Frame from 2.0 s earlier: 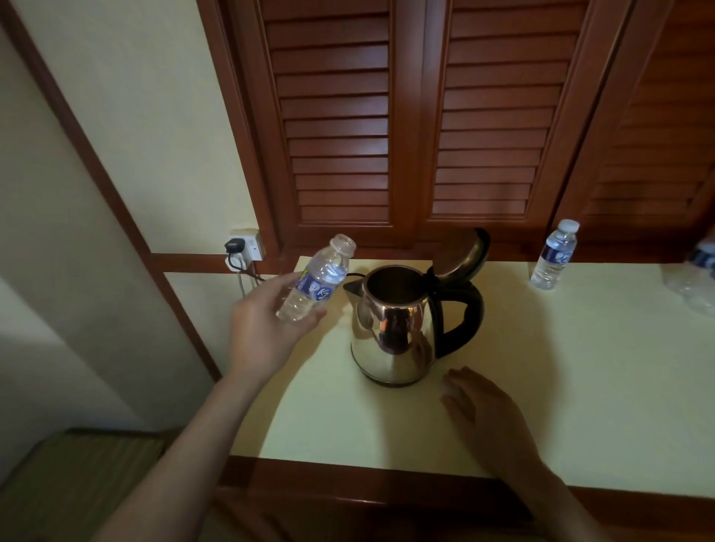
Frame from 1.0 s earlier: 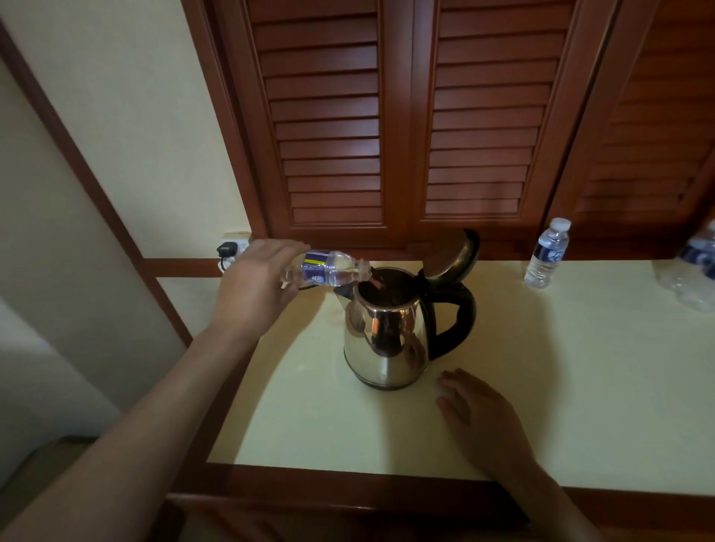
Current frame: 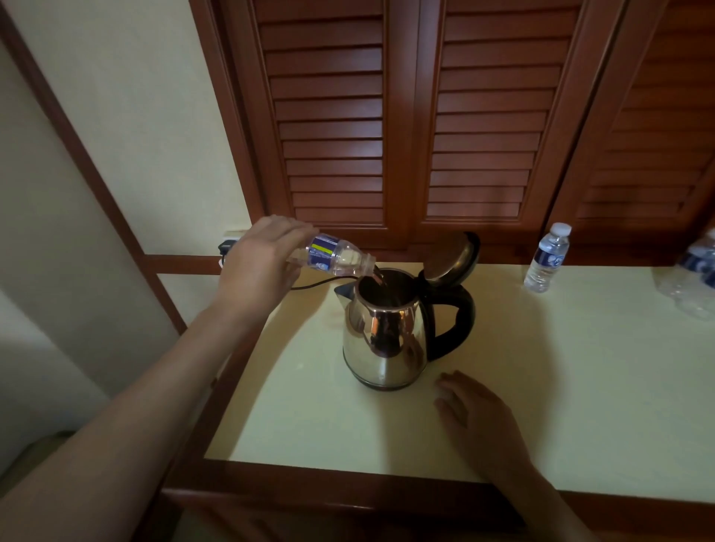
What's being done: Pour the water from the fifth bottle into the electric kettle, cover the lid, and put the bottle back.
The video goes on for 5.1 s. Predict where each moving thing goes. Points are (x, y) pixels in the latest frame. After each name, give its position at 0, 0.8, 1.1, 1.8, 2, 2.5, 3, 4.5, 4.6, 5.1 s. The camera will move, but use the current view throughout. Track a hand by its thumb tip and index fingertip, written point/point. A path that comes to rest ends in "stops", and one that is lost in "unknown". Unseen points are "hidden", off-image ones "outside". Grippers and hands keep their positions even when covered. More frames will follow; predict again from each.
small plastic water bottle with blue label: (327, 254) (339, 220) (347, 216) (324, 316) (320, 353) (320, 379) (324, 381) (333, 384) (351, 378) (570, 383)
white plastic bottle cap: (441, 391) (441, 391) (441, 391) (437, 398) (396, 396) (309, 341) (314, 348) (327, 344) (345, 335) (588, 336)
left hand: (297, 271)/(307, 232) (314, 218)/(324, 188) (326, 201)/(337, 177) (334, 342)/(306, 308) (342, 382)/(316, 351) (340, 408)/(319, 374) (339, 411)/(318, 377) (355, 418)/(333, 380) (375, 416)/(352, 376) (558, 417)/(557, 385)
right hand: (440, 408)/(438, 384) (440, 404)/(438, 382) (439, 405)/(437, 384) (433, 409)/(433, 392) (400, 402)/(395, 384) (314, 348)/(309, 311) (331, 348)/(300, 341) (318, 364)/(354, 371) (365, 396)/(380, 390) (589, 409)/(575, 407)

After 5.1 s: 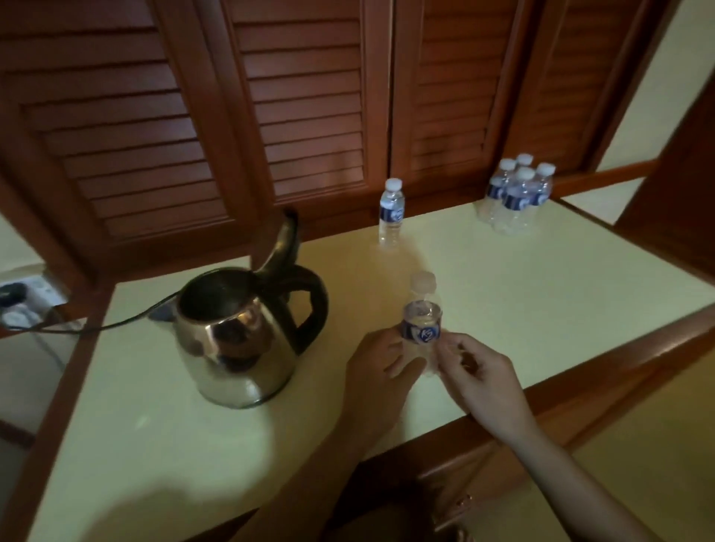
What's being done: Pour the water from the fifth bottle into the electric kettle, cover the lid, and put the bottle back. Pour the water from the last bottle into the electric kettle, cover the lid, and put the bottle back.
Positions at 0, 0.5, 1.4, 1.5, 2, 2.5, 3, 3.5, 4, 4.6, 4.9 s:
small plastic water bottle with blue label: (421, 329) (517, 248) (554, 211) (554, 209) (554, 209) (554, 209) (554, 209) (554, 209) (554, 209) (554, 209) hidden
small plastic water bottle with blue label: (391, 213) (391, 213) (391, 213) (391, 213) (391, 213) (391, 213) (417, 234) (405, 277) (296, 357) (211, 393) (201, 399)
white plastic bottle cap: (422, 282) (531, 212) (571, 179) (570, 178) (570, 178) (570, 178) (570, 178) (570, 178) (570, 178) hidden hidden
white plastic bottle cap: (393, 184) (393, 184) (393, 184) (393, 184) (393, 184) (393, 184) (423, 198) (413, 230) (269, 303) (146, 356) (156, 351)
left hand: (422, 361)/(414, 333) (510, 274)/(509, 251) (548, 234)/(531, 225) (549, 236)/(531, 225) (471, 262)/(460, 250) (405, 257)/(361, 246) (422, 262)/(379, 236) (431, 300)/(404, 274) (307, 400)/(283, 358) (212, 435)/(192, 384) (212, 439)/(179, 401)
right hand: (440, 346)/(431, 348) (524, 270)/(524, 254) (563, 229)/(566, 218) (561, 229)/(564, 217) (518, 248)/(516, 240) (394, 208)/(402, 188) (408, 224)/(419, 206) (408, 239)/(410, 236) (254, 304)/(307, 312) (116, 357)/(172, 345) (162, 360)/(136, 332)

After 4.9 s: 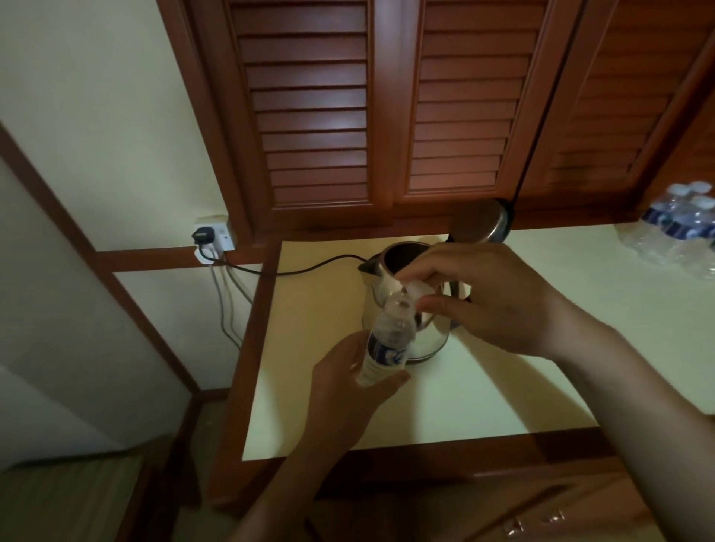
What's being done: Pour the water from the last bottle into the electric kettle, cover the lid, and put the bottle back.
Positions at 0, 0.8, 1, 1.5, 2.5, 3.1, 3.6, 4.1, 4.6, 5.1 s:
small plastic water bottle with blue label: (388, 345) (356, 309) (346, 280) (353, 247) (357, 246) (355, 242) (360, 240) (366, 225) (380, 190) (378, 207)
white plastic bottle cap: (419, 293) (460, 362) (459, 362) (460, 361) (458, 357) (457, 354) stops
left hand: (403, 378)/(384, 341) (378, 340)/(346, 305) (366, 310)/(338, 274) (337, 274)/(336, 230) (327, 263)/(341, 227) (324, 260)/(338, 221) (321, 250)/(342, 215) (333, 227)/(352, 195) (354, 179)/(366, 151) (347, 217)/(357, 179)
right hand: (416, 302)/(398, 276) (443, 377)/(452, 360) (443, 376)/(450, 359) (444, 371)/(449, 361) (448, 367)/(455, 366) stops

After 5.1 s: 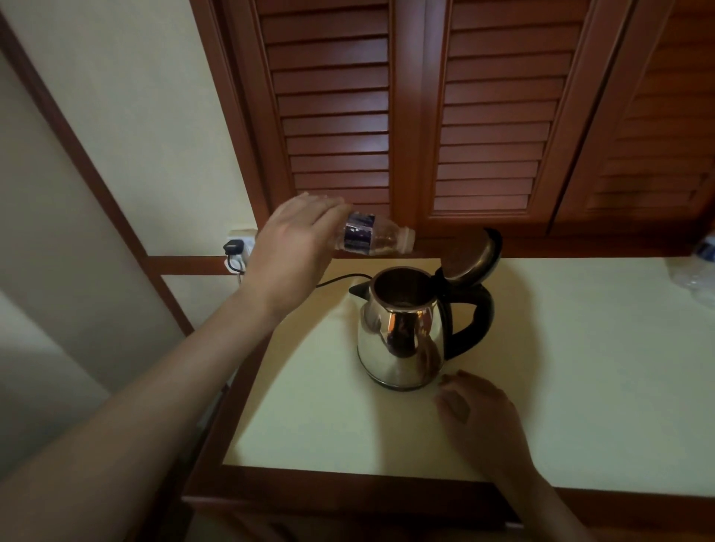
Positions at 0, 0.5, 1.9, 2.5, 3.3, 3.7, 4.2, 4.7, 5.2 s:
small plastic water bottle with blue label: (363, 234) (330, 322) (345, 372) (348, 371) (351, 372) (352, 374) (506, 393) outside outside
white plastic bottle cap: (445, 383) (446, 393) (326, 344) (329, 344) (323, 347) (334, 350) (522, 353) outside outside
left hand: (332, 242)/(342, 207) (352, 355)/(326, 322) (355, 395)/(337, 366) (357, 396)/(338, 369) (358, 397)/(338, 369) (361, 407)/(340, 379) (489, 428)/(491, 393) (713, 400)/(705, 370) outside
right hand: (441, 403)/(443, 399) (442, 405)/(444, 389) (343, 339)/(322, 321) (342, 335)/(348, 344) (323, 342)/(351, 339) (338, 397)/(358, 373) (517, 425)/(516, 406) outside outside

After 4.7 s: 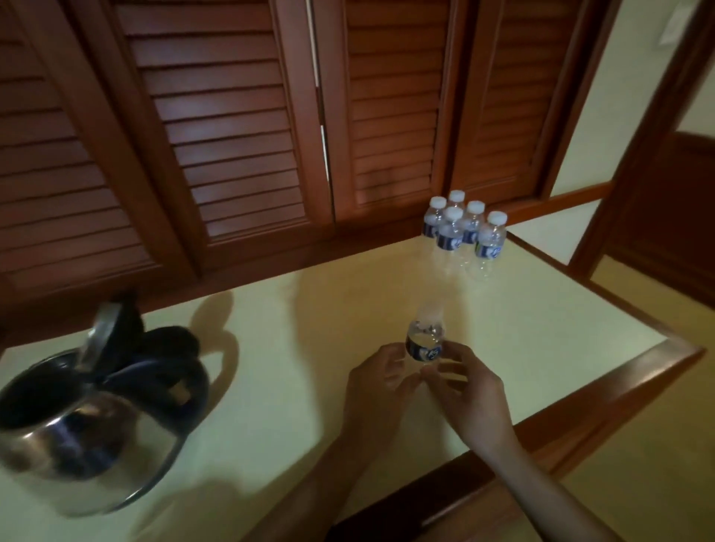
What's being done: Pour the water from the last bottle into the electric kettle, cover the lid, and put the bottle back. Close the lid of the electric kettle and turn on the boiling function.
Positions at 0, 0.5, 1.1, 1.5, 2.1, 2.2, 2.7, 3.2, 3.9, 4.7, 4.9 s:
small plastic water bottle with blue label: (423, 345) (465, 277) (468, 259) (469, 254) (469, 254) (469, 254) (469, 254) hidden hidden hidden hidden
white plastic bottle cap: (430, 313) (478, 243) (482, 224) (481, 226) (481, 226) (481, 226) hidden hidden hidden hidden hidden
steel electric kettle with black lid and handle: (84, 436) (84, 436) (84, 436) (84, 436) (84, 436) (84, 436) (84, 436) (104, 424) (112, 424) (105, 428) (110, 423)
left hand: (423, 374)/(413, 348) (464, 300)/(451, 286) (465, 285)/(455, 271) (469, 296)/(449, 278) (373, 395)/(367, 377) (319, 428)/(314, 408) (94, 523)/(39, 473) (91, 512)/(41, 430) (97, 504)/(52, 437) (97, 501)/(58, 443) (92, 501)/(67, 453)
right hand: (425, 374)/(434, 347) (470, 296)/(476, 284) (475, 278)/(482, 267) (477, 278)/(482, 272) (402, 356)/(397, 345) (365, 370)/(359, 362) (227, 417)/(216, 413) (189, 312)/(189, 299) outside outside/(19, 371) outside/(41, 353)

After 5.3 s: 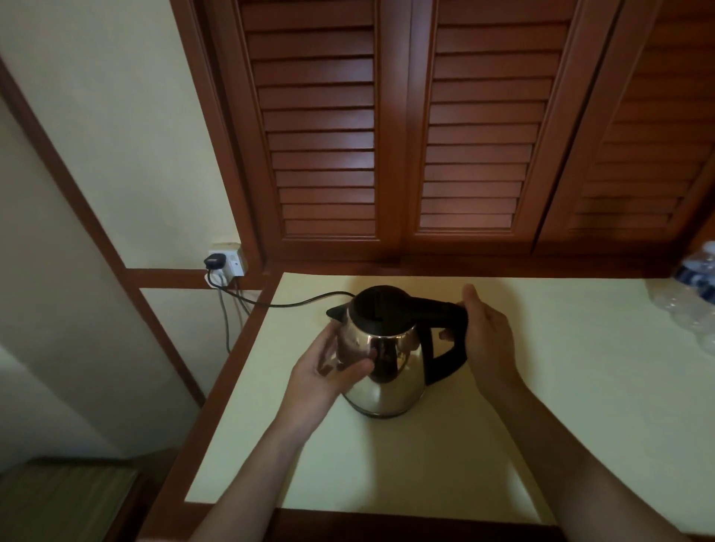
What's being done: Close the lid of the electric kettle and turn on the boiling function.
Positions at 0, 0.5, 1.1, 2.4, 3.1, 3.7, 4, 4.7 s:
steel electric kettle with black lid and handle: (382, 351) (385, 359) (387, 310) (396, 291) (393, 283) (398, 286) (392, 286) (392, 285)
left hand: (373, 367)/(351, 319) (369, 394)/(345, 331) (367, 321)/(350, 275) (381, 303)/(365, 282) (385, 293)/(362, 265) (386, 300)/(364, 263) (381, 300)/(360, 267) (384, 293)/(361, 264)
right hand: (470, 288)/(444, 318) (467, 315)/(450, 336) (459, 266)/(451, 278) (459, 251)/(457, 260) (451, 235)/(446, 243) (457, 244)/(452, 256) (454, 240)/(445, 256) (444, 231)/(441, 249)

